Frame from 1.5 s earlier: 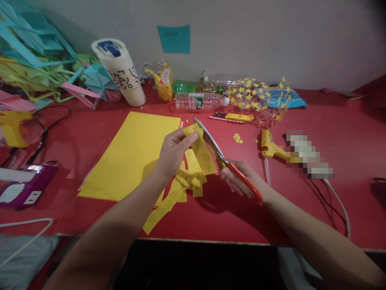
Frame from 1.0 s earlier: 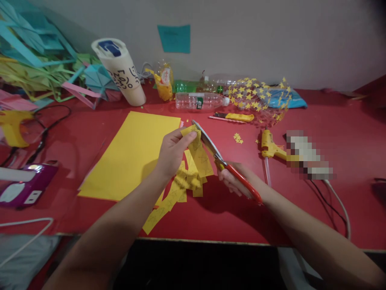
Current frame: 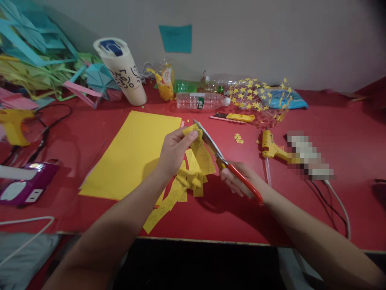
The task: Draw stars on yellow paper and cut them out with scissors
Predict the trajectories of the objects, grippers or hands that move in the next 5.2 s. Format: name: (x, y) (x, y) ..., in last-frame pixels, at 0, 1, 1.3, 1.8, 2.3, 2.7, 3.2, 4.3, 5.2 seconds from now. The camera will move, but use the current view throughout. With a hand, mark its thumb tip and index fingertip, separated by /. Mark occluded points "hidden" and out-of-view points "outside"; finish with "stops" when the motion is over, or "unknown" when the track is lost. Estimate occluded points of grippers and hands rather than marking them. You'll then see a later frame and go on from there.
red-handled scissors: (225, 162) (235, 153) (232, 155) (221, 165) stops
yellow paper strip with drawn stars: (202, 151) (196, 130) (200, 139) (170, 137) (164, 133) (164, 131) (164, 131) (163, 126) (163, 125)
left hand: (198, 131)/(201, 139) (197, 132)/(196, 135) (228, 165)/(210, 151) (190, 126)/(195, 143) (186, 126)/(191, 139) (186, 128)/(190, 139) (187, 130)/(190, 139) (188, 130)/(187, 139) (187, 131)/(186, 139)
right hand: (214, 171)/(227, 179) (232, 153)/(230, 172) (228, 158)/(227, 176) (210, 171)/(223, 181) (214, 172)/(228, 180) (219, 172)/(226, 182) (219, 174)/(223, 184) (219, 172)/(229, 183) (218, 173)/(228, 182)

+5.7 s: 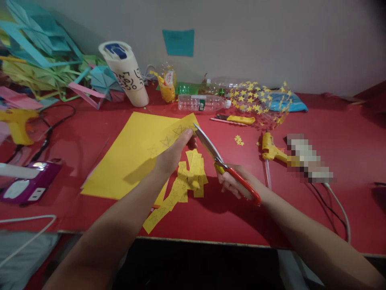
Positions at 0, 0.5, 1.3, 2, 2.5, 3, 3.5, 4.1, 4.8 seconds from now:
yellow paper strip with drawn stars: (171, 136) (173, 140) (177, 148) (175, 142) (171, 113) (176, 104) (187, 99) (191, 100) (192, 100)
right hand: (220, 173)/(223, 183) (218, 175)/(220, 186) (215, 173)/(220, 187) (215, 172)/(223, 185) (211, 172)/(222, 184) (213, 174)/(226, 182) (216, 170)/(226, 182) (214, 173)/(223, 183) (217, 172)/(228, 182)

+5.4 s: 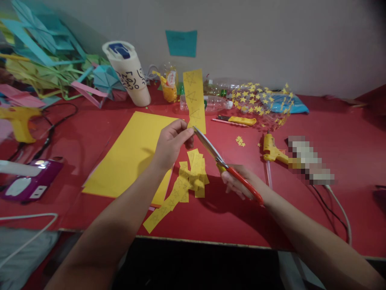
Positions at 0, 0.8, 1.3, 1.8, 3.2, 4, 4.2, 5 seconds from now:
yellow paper strip with drawn stars: (195, 101) (178, 108) (177, 116) (177, 117) (198, 94) (217, 114) (221, 113) (222, 114)
left hand: (193, 131)/(187, 137) (192, 133)/(190, 142) (197, 134)/(196, 144) (197, 134)/(198, 144) (196, 130)/(193, 135) (190, 130)/(190, 134) stops

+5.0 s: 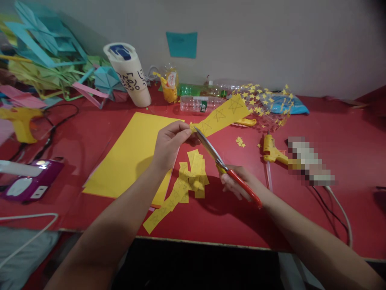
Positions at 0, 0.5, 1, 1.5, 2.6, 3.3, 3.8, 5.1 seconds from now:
yellow paper strip with drawn stars: (222, 115) (222, 119) (221, 124) (220, 126) (201, 109) (201, 110) (201, 112) (213, 110)
left hand: (192, 131)/(190, 135) (192, 132)/(190, 135) (192, 131)/(189, 135) (190, 132)/(188, 136) (196, 137)/(191, 142) stops

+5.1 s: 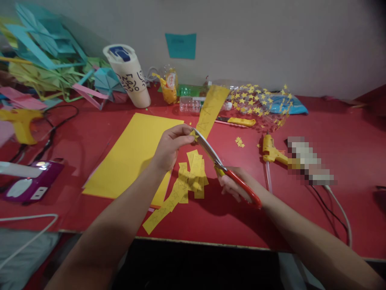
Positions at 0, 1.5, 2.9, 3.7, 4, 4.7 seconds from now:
red-handled scissors: (223, 168) (230, 159) (226, 167) stops
yellow paper strip with drawn stars: (211, 110) (197, 136) stops
small yellow paper star: (194, 135) (219, 175) (196, 136) stops
left hand: (195, 139)/(191, 137) (217, 175)/(214, 176) (196, 137)/(196, 141) stops
right hand: (216, 176)/(227, 186) (218, 170)/(223, 172) (217, 177)/(229, 183) (216, 177)/(230, 182) stops

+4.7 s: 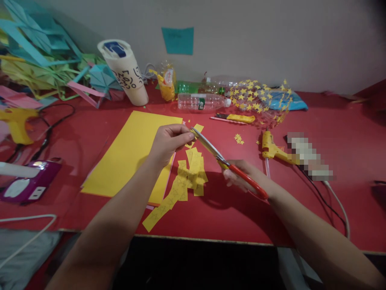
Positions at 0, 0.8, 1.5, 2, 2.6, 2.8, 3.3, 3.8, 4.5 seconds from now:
red-handled scissors: (227, 164) (227, 164) (224, 163) (223, 164) (222, 164) (222, 162) (258, 134) (267, 132) (260, 133)
small yellow paper star: (194, 133) (192, 133) (194, 132) (194, 132) (194, 132) (195, 132) (220, 154) (235, 151) (238, 151)
left hand: (194, 136)/(193, 138) (192, 136)/(190, 140) (193, 136)/(191, 144) (194, 135)/(193, 144) (194, 135)/(194, 142) (195, 135)/(194, 142) (214, 152)/(205, 159) (228, 150)/(223, 150) (189, 134)/(194, 130)
right hand: (216, 173)/(232, 180) (216, 175)/(231, 180) (214, 176)/(228, 179) (214, 173)/(226, 181) (212, 172)/(227, 182) (212, 170)/(226, 179) (250, 132)/(244, 149) (255, 128)/(255, 146) (247, 133)/(246, 149)

